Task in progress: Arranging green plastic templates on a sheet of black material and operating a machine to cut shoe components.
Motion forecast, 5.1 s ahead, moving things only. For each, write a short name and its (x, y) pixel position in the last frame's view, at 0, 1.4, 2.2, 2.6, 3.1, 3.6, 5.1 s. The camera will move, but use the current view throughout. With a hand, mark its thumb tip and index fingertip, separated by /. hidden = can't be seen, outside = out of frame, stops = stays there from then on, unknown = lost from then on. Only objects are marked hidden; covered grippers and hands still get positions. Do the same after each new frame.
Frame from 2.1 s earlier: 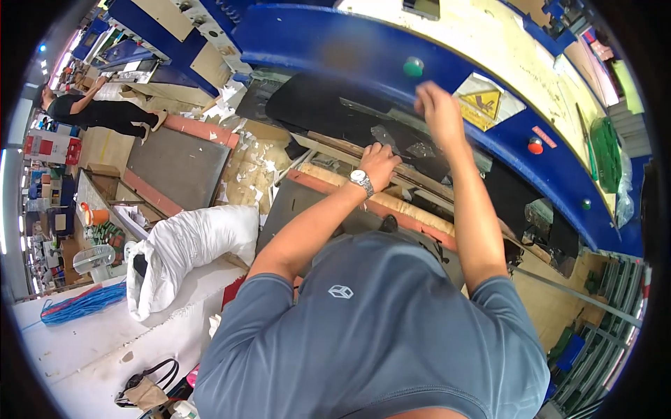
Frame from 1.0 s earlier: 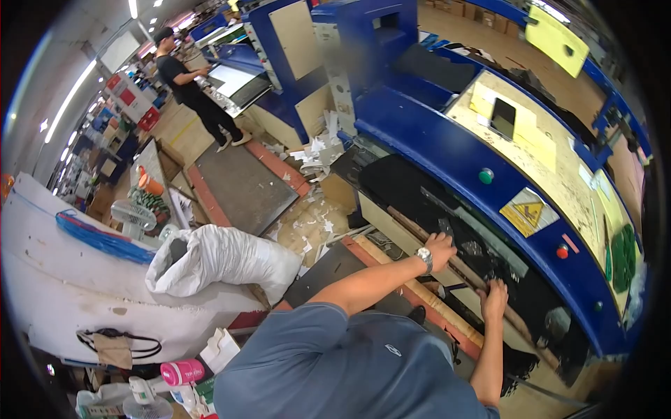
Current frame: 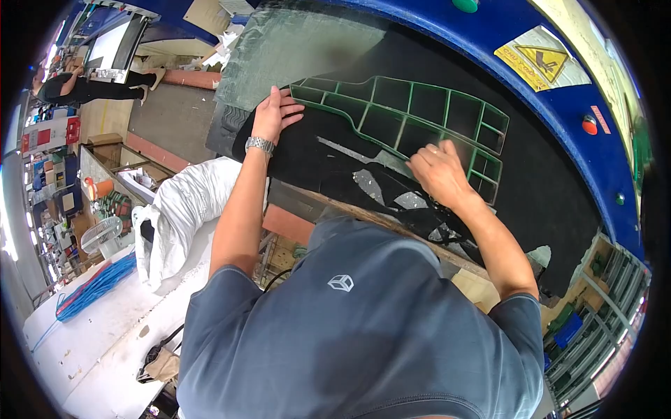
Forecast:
green cutting template: (393, 134) (391, 206) stops
green cutting template: (409, 102) (409, 102) (389, 90) (391, 50) (418, 106) (417, 145) (417, 145)
black cut shoe pieces: hidden (367, 127) (286, 102) (292, 92) (320, 72) (232, 145) (281, 131)
left hand: (279, 89)/(290, 91) (379, 177)/(375, 102) (248, 165)/(241, 152) (334, 99)/(314, 80) (309, 71)/(314, 58) (289, 33)/(313, 30) (252, 188)/(257, 188)
right hand: (412, 167)/(420, 170) (380, 111)/(358, 88) (390, 107)/(383, 62) (419, 87)/(411, 27) (464, 155)/(461, 98) (421, 91)/(402, 39) (315, 32)/(330, 28)

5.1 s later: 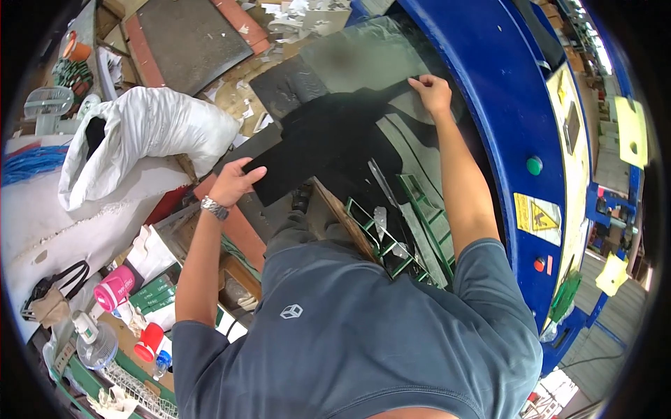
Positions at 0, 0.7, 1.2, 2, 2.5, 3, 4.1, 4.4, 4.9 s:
black cut shoe pieces: (325, 134) (343, 119) (341, 342) outside outside outside (277, 374) stops
left hand: (265, 167)/(265, 169) (268, 202)/(265, 194) (290, 283)/(245, 247) outside (335, 410)/(327, 408) (315, 386)/(314, 381) (305, 367)/(307, 360) (305, 362)/(309, 355) (316, 365)/(313, 361)
right hand: (410, 80)/(421, 87) (414, 77)/(423, 75) (344, 345)/(343, 351) outside outside outside (244, 382)/(242, 379) (241, 385)/(236, 383) (297, 336)/(294, 331)

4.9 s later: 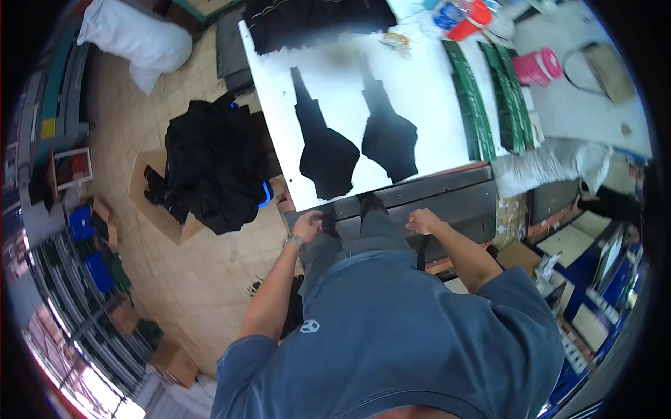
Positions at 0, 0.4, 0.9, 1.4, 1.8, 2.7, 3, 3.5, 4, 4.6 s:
green cutting template: (471, 343) (471, 343) (471, 343) (463, 336) (448, 344) (404, 354) (401, 359) (400, 359) (401, 363) (406, 365)
left hand: (321, 221)/(321, 214) (335, 217)/(337, 210) (404, 256)/(406, 255) (483, 324)/(483, 323) (495, 352)/(492, 353) (465, 358)/(468, 360) stops
right hand: (406, 225)/(411, 223) (407, 273)/(410, 270) (446, 317)/(448, 314) (472, 364)/(475, 373) (461, 369)/(466, 381) (402, 384)/(406, 397) (369, 392)/(361, 403) (365, 390)/(359, 398) stops

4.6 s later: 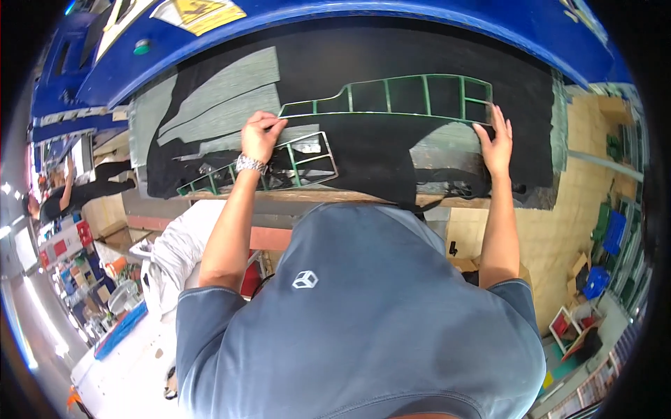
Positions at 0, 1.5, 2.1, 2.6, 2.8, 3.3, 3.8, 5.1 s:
green cutting template: (270, 170) (293, 93) (377, 51) (366, 60) (369, 60) (371, 60) (379, 58) (376, 48)
left hand: (285, 124)/(280, 120) (190, 95)/(228, 92) (278, 101)/(279, 100) (288, 91)/(285, 88) (288, 94)/(285, 90) (282, 94)/(279, 92) (271, 93)/(266, 92) (272, 84)/(269, 82)
right hand: (478, 125)/(492, 106) (308, 141)/(288, 106) (420, 71)/(409, 28) (414, 73)/(398, 37) (413, 73)/(397, 39) (430, 53)/(422, 32) (482, 66)/(483, 61) (490, 64)/(487, 60)

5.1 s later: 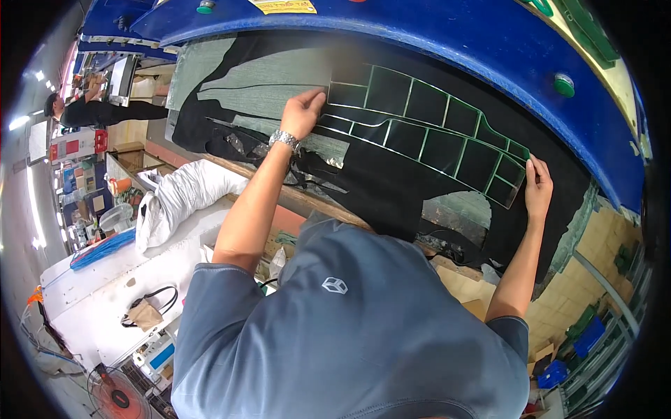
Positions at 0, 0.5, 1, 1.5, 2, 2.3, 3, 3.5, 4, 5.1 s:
green cutting template: (430, 105) (447, 82) hidden hidden hidden hidden (428, 114) stops
green cutting template: (421, 145) (421, 145) hidden hidden hidden hidden (409, 162) (403, 168) (408, 187) (408, 199)
large black material sheet: (383, 162) (397, 132) (403, 100) (406, 95) (417, 89) (418, 106) (374, 168) stops
sliding cutting board with wooden edge: (372, 152) (383, 127) (385, 101) (398, 91) (406, 85) (406, 101) (372, 145) stops
black cut shoe pieces: hidden hidden hidden hidden hidden hidden hidden (373, 166) (242, 158) (259, 154)
left hand: (322, 98)/(320, 93) (346, 193)/(347, 174) (364, 161)/(365, 145) (366, 140)/(369, 124) (369, 136)/(370, 117) (363, 155)/(364, 132) (324, 158)/(313, 136) (379, 194)/(372, 159) (239, 149)/(239, 138) (255, 216)/(261, 195)
right hand: (529, 160)/(529, 153) (537, 154)/(541, 146) (552, 128)/(546, 131) (463, 187)/(474, 183) (457, 184)/(477, 175) (449, 195)/(469, 187) (418, 197)/(429, 199) (421, 241)/(431, 245) (413, 241)/(421, 248) (271, 70)/(282, 50)

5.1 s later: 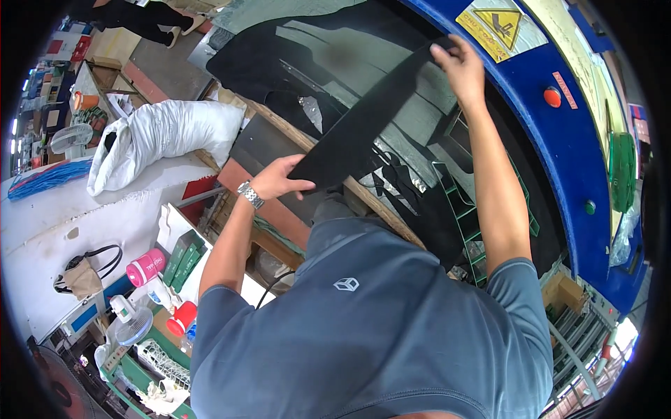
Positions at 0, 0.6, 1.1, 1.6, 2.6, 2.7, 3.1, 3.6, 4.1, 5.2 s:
green cutting template: (453, 131) (484, 150) (509, 221) (513, 232) (510, 216) (510, 216) (510, 216) (510, 216) hidden hidden
black cut shoe pieces: (362, 120) (383, 101) (383, 101) (383, 101) (339, 137) (347, 140) (357, 145) (359, 132) (354, 124) (224, 264)
left hand: (311, 192)/(318, 168) (390, 119)/(393, 106) (447, 115)/(444, 99) (507, 126)/(505, 115) (275, 156)/(270, 151) (280, 170)/(277, 165) (283, 185)/(281, 181) (302, 177)/(300, 176) (301, 195)/(298, 191) (252, 322)/(243, 302)
right hand: (431, 50)/(443, 39) (496, 184)/(507, 150) (517, 251)/(532, 224) (522, 233)/(542, 207) (397, 128)/(417, 119) (391, 125)/(416, 119) (423, 71)/(429, 78) (416, 51)/(421, 54) (405, 51)/(414, 47) (200, 413)/outside

